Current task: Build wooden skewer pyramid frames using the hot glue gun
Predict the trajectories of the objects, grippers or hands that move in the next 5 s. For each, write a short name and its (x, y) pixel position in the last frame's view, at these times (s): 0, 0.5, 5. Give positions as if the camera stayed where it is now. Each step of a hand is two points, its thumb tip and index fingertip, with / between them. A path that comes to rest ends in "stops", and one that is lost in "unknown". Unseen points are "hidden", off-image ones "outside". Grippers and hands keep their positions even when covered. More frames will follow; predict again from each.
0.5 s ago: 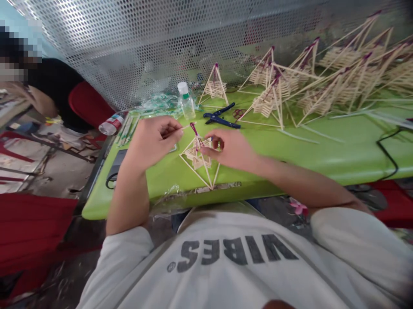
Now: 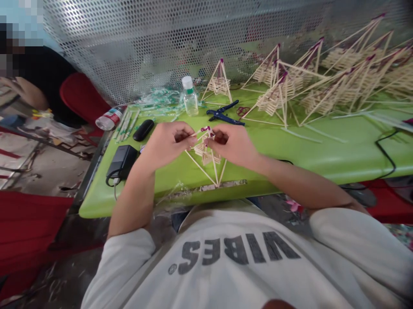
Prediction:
left hand: (199, 140)/(193, 143) (201, 149)/(197, 147) unknown
right hand: (204, 141)/(213, 144) (208, 139)/(223, 141) (238, 142)/(245, 146)

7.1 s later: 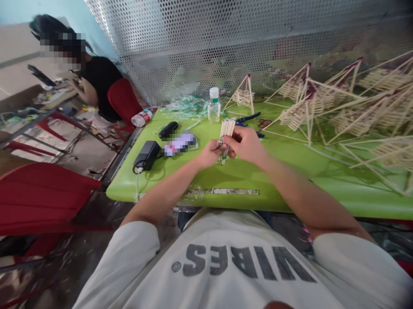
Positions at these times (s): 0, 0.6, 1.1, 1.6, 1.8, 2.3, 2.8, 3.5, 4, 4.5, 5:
bundle of wooden skewers: (226, 137) (228, 138) (231, 137) (235, 147) (234, 145) (215, 142) (207, 140) (157, 124) (175, 129) (197, 140) (192, 131)
clear and green plastic wrappers: (223, 155) (224, 156) (224, 159) (231, 164) (230, 163) (226, 164) (224, 150) (221, 132) (235, 128) (174, 90) (189, 106)
left hand: (233, 143)/(229, 153) (233, 153)/(227, 157) (231, 156)/(226, 160) (233, 163)/(227, 155) (222, 151)/(229, 133) (218, 135)/(221, 143) (205, 122)/(206, 139) (129, 115)/(135, 117) (155, 110)/(166, 116) (195, 118)/(203, 132) (193, 122)/(202, 133)
right hand: (217, 139)/(228, 143) (217, 147)/(230, 153) (217, 148)/(222, 147) (227, 144)/(226, 152) (225, 142)/(226, 149) (208, 150)/(212, 152) (205, 150)/(207, 153) (222, 140)/(223, 148) (225, 132)/(226, 133) (178, 92)/(182, 90) (180, 101)/(184, 99)

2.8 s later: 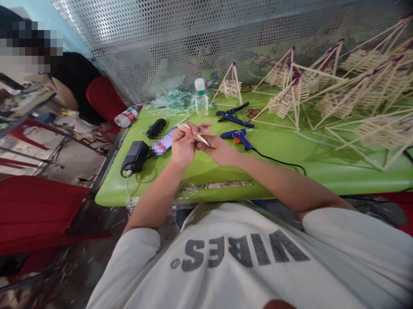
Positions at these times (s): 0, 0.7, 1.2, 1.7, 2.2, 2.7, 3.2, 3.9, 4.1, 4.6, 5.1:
bundle of wooden skewers: (195, 136) (140, 123) (161, 126) (184, 136) (178, 128) (190, 137) (208, 145) (217, 147) (218, 146) (216, 145) (214, 145)
clear and green plastic wrappers: (214, 144) (210, 125) (222, 120) (155, 84) (176, 101) stops
left hand: (190, 117)/(193, 135) (108, 115)/(114, 117) (136, 107)/(149, 113) (179, 112)/(190, 127) (178, 117)/(189, 128) (192, 119)/(191, 127) (212, 132)/(211, 135) (220, 137)/(216, 142) (221, 138)/(216, 143) (212, 132)/(212, 137) (218, 131)/(214, 135)
right hand: (195, 146)/(197, 149) (212, 134)/(213, 142) (213, 125)/(214, 126) (160, 86)/(165, 83) (165, 97)/(169, 94) (194, 97)/(199, 97) (213, 159)/(223, 159) (214, 157)/(222, 162) (215, 158)/(224, 162) (212, 157)/(223, 169) (211, 159)/(221, 168)

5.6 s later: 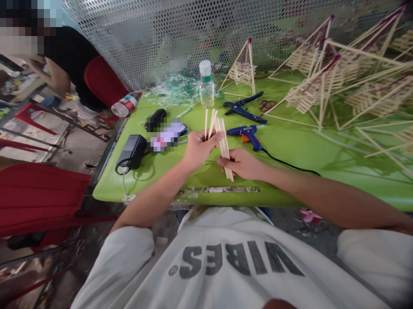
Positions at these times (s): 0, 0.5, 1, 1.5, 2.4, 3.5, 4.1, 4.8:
bundle of wooden skewers: (218, 144) (185, 130) (175, 132) (200, 135) (183, 133) (192, 138) (192, 138) (196, 141)
left hand: (226, 131)/(218, 145) (183, 105)/(187, 122) (157, 103)/(170, 122) (218, 131)/(215, 140) (191, 115)/(186, 136) (204, 119)/(193, 141) (203, 120)/(195, 142) (210, 125)/(197, 145)
right hand: (214, 162)/(225, 171) (234, 136)/(235, 149) (232, 139)/(238, 142) (219, 149)/(226, 160) (237, 149)/(237, 153) (236, 147)/(238, 148) (236, 151)/(237, 153) (236, 151)/(236, 154)

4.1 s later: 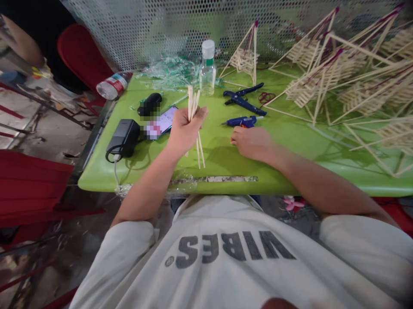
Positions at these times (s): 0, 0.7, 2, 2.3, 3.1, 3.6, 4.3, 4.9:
bundle of wooden skewers: (195, 124) (199, 126) (202, 129) (203, 128) (206, 132) (212, 136) (201, 137) (204, 144)
left hand: (209, 104)/(196, 129) (217, 109)/(198, 132) (218, 111)/(202, 133) (221, 112)/(201, 133) (221, 116)/(203, 136) (230, 126)/(208, 138) (209, 106)/(211, 136) (211, 114)/(214, 138)

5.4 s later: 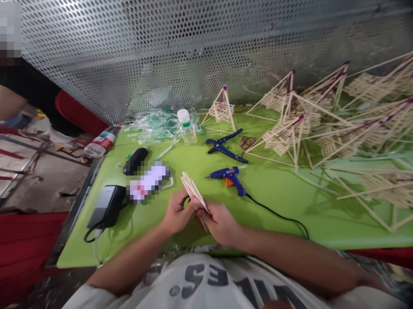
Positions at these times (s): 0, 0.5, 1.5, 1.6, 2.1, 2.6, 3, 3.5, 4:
bundle of wooden skewers: (196, 200) (199, 192) (178, 148) (182, 148) stops
single wooden skewer: hidden hidden (192, 217) (193, 215) (204, 208) (194, 200) (193, 202) stops
pair of wooden skewers: hidden hidden (196, 217) (196, 215) (208, 207) (221, 200) (222, 200) stops
left hand: (202, 198)/(200, 202) (203, 191)/(197, 197) (202, 211)/(197, 209) (201, 207)/(196, 205) (211, 201)/(204, 205) (200, 191)/(199, 184) (195, 193)/(197, 188) (195, 196)/(198, 191) (194, 190)/(195, 186)
right hand: (195, 213)/(197, 221) (197, 200)/(198, 206) (182, 153)/(183, 147) (182, 148)/(184, 145) (197, 192)/(210, 196) (209, 185)/(213, 192) (209, 187)/(212, 188) (215, 190)/(218, 195) (212, 188)/(215, 192)

